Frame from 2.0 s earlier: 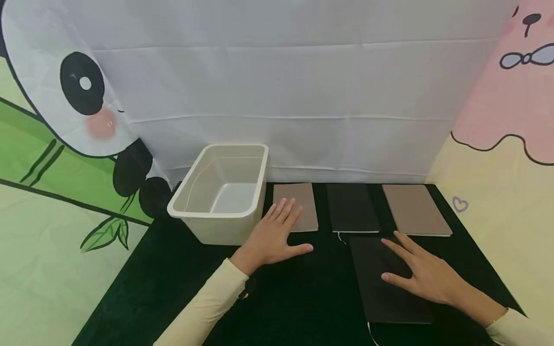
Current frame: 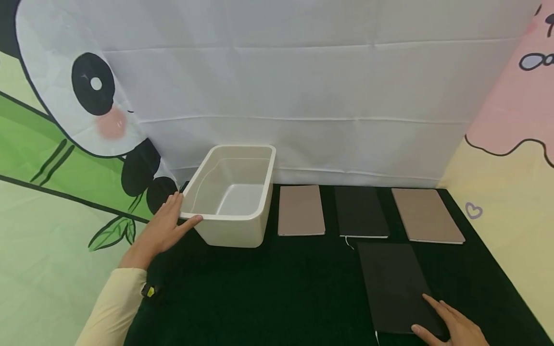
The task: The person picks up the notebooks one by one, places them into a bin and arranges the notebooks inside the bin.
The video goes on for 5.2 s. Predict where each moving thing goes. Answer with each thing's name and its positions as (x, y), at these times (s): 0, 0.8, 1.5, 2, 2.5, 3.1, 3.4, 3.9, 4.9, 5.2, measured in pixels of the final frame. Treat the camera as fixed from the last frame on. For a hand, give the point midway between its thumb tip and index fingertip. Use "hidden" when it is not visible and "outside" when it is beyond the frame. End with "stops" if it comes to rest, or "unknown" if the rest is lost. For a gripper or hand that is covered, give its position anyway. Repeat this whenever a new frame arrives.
black notebook with ribbon: (398, 284) (398, 284) (397, 287) hidden hidden (394, 264) (388, 241) (359, 209) (285, 165) (268, 157)

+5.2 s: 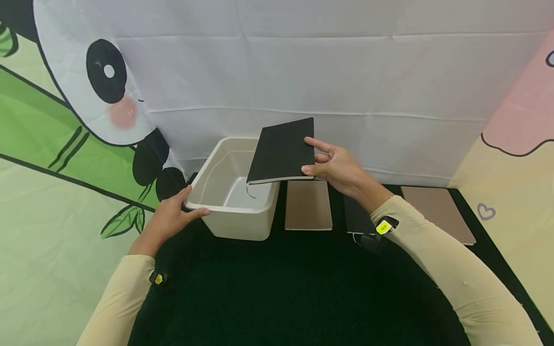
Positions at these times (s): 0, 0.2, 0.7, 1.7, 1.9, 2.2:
black notebook with ribbon: (282, 151) (273, 150) (256, 152) (242, 167) (243, 168) (244, 172)
right hand: (297, 155) (285, 151) (263, 150) (242, 163) stops

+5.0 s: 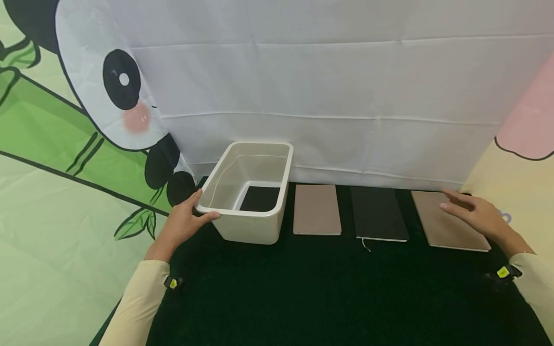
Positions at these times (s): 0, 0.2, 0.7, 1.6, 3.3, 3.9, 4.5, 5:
tan notebook: (448, 220) (448, 220) (448, 220) (448, 220) hidden (443, 204) (416, 186) (386, 171)
right hand: (434, 199) (446, 207) (460, 223) (461, 233) unknown

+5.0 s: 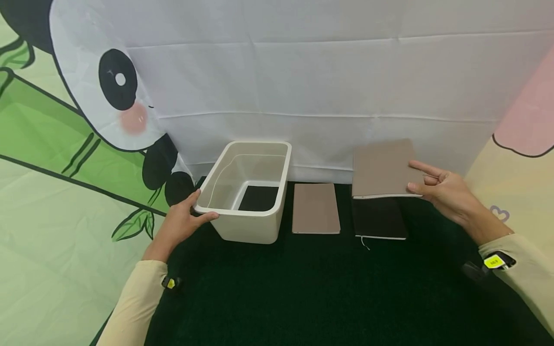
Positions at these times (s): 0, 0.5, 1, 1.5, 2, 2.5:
tan notebook: (384, 170) (342, 159) (313, 153) (284, 151) (263, 158) (252, 168)
right hand: (398, 173) (356, 161) (325, 152) (292, 148) (268, 152) (251, 159)

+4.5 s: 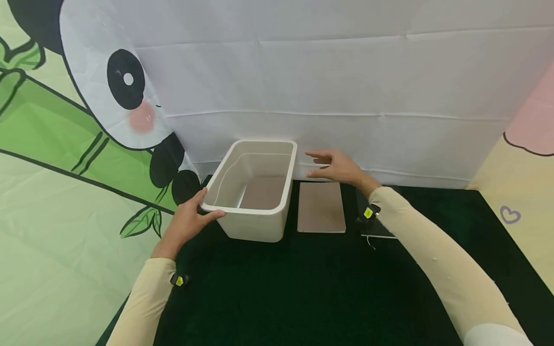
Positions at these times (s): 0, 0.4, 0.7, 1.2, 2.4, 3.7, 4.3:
black notebook with ribbon: (374, 223) (374, 223) (374, 223) (374, 223) (374, 223) (382, 210) (384, 212)
right hand: (298, 164) (356, 176) (380, 193) (393, 212) (388, 222) (388, 221) (390, 215)

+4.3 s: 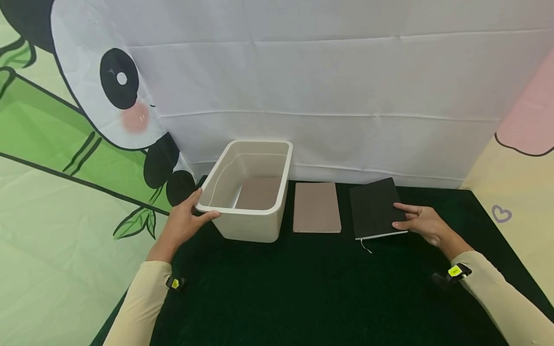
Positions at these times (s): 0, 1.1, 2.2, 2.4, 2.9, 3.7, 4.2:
black notebook with ribbon: (377, 210) (374, 191) (323, 163) (309, 158) (276, 153) (254, 163) (251, 171)
right hand: (385, 215) (384, 197) (335, 164) (320, 158) (285, 151) (255, 160) (248, 167)

